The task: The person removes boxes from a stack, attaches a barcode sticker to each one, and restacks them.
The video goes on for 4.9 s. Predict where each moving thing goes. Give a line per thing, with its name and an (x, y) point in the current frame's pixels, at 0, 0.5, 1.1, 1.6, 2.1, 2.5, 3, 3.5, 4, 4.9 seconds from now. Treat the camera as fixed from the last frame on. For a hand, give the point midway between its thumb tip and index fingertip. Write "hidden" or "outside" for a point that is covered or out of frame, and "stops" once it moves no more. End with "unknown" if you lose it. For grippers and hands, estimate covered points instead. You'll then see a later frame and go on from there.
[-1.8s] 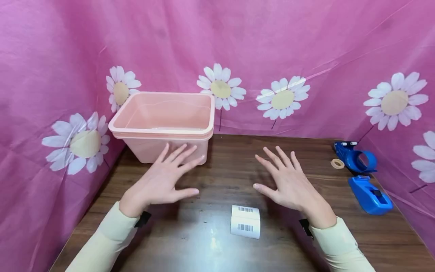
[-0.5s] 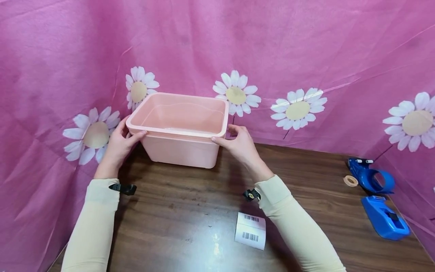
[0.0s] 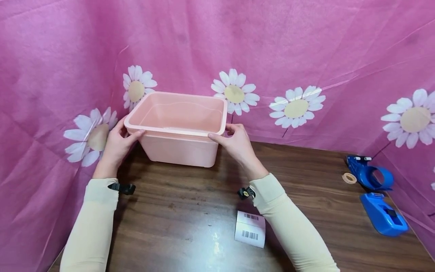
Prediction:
pink plastic bin: (177, 120) (177, 120) (177, 118) (177, 115) (177, 115) (177, 116) (176, 114) (177, 109) (176, 102) (185, 89)
right hand: (220, 131) (219, 131) (217, 130) (220, 123) (224, 120) (226, 114) (226, 109) (229, 102) (229, 92) (254, 78)

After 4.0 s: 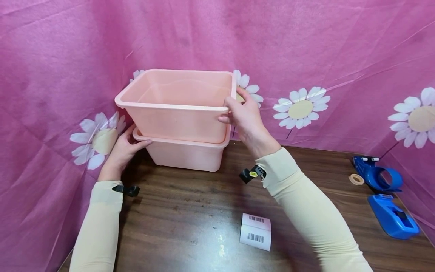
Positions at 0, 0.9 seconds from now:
pink plastic bin: (179, 104) (189, 90)
right hand: (233, 93) (258, 79)

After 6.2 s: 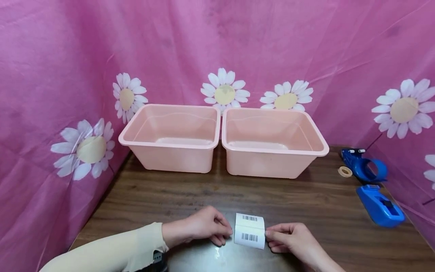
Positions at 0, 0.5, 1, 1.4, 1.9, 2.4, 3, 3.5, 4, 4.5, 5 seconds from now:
backing sheet with barcode label: (249, 232) (249, 232) (249, 233) (252, 206) (239, 160) (235, 160) (234, 160) (237, 161) (232, 164) (234, 175) (233, 174)
white barcode sticker: (249, 219) (250, 219) (249, 220) (251, 192) (241, 144) (237, 145) (235, 145) (236, 152) (230, 156) (234, 159) (250, 158)
left hand: (236, 237) (240, 236) (241, 238) (243, 209) (225, 165) (219, 165) (223, 166) (234, 177) (236, 180) (233, 180) (225, 174)
right hand: (271, 237) (267, 238) (266, 239) (270, 209) (264, 164) (260, 164) (266, 157) (239, 174) (240, 175) (247, 172) (268, 159)

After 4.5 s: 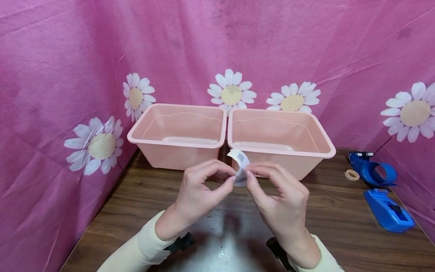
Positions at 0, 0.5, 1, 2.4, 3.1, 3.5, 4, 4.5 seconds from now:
backing sheet with barcode label: (240, 174) (239, 173) (228, 173) (228, 224) (223, 229) stops
white barcode sticker: (240, 159) (255, 158) (261, 158) (276, 180) (272, 180) (257, 174) (253, 169) (255, 169)
left hand: (239, 179) (231, 173) (216, 173) (225, 223) (220, 212) (253, 193) (263, 179) (260, 179)
right hand: (253, 171) (274, 159) (286, 158) (301, 179) (297, 179) (278, 173) (266, 179) (259, 183)

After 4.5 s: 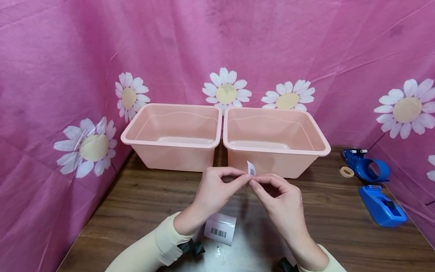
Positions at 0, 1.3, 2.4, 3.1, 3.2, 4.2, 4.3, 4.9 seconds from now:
white barcode sticker: (251, 168) (254, 169) (239, 166) (176, 159) (172, 158) (172, 153) stops
left hand: (256, 178) (243, 174) (228, 169) (169, 164) (167, 163) (165, 158) stops
right hand: (255, 182) (271, 171) (255, 169) (189, 161) (185, 160) stops

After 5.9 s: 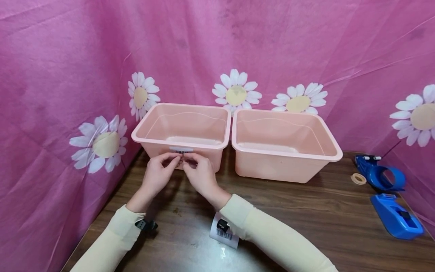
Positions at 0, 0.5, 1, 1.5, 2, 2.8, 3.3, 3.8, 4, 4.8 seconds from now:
left hand: (182, 157) (174, 155) (180, 153) (183, 152) (179, 153) (187, 166) (210, 206) (218, 230) (219, 233) (219, 236)
right hand: (187, 160) (191, 158) (190, 156) (187, 154) (185, 156) (196, 168) (224, 197) (249, 228) (247, 239) (244, 241)

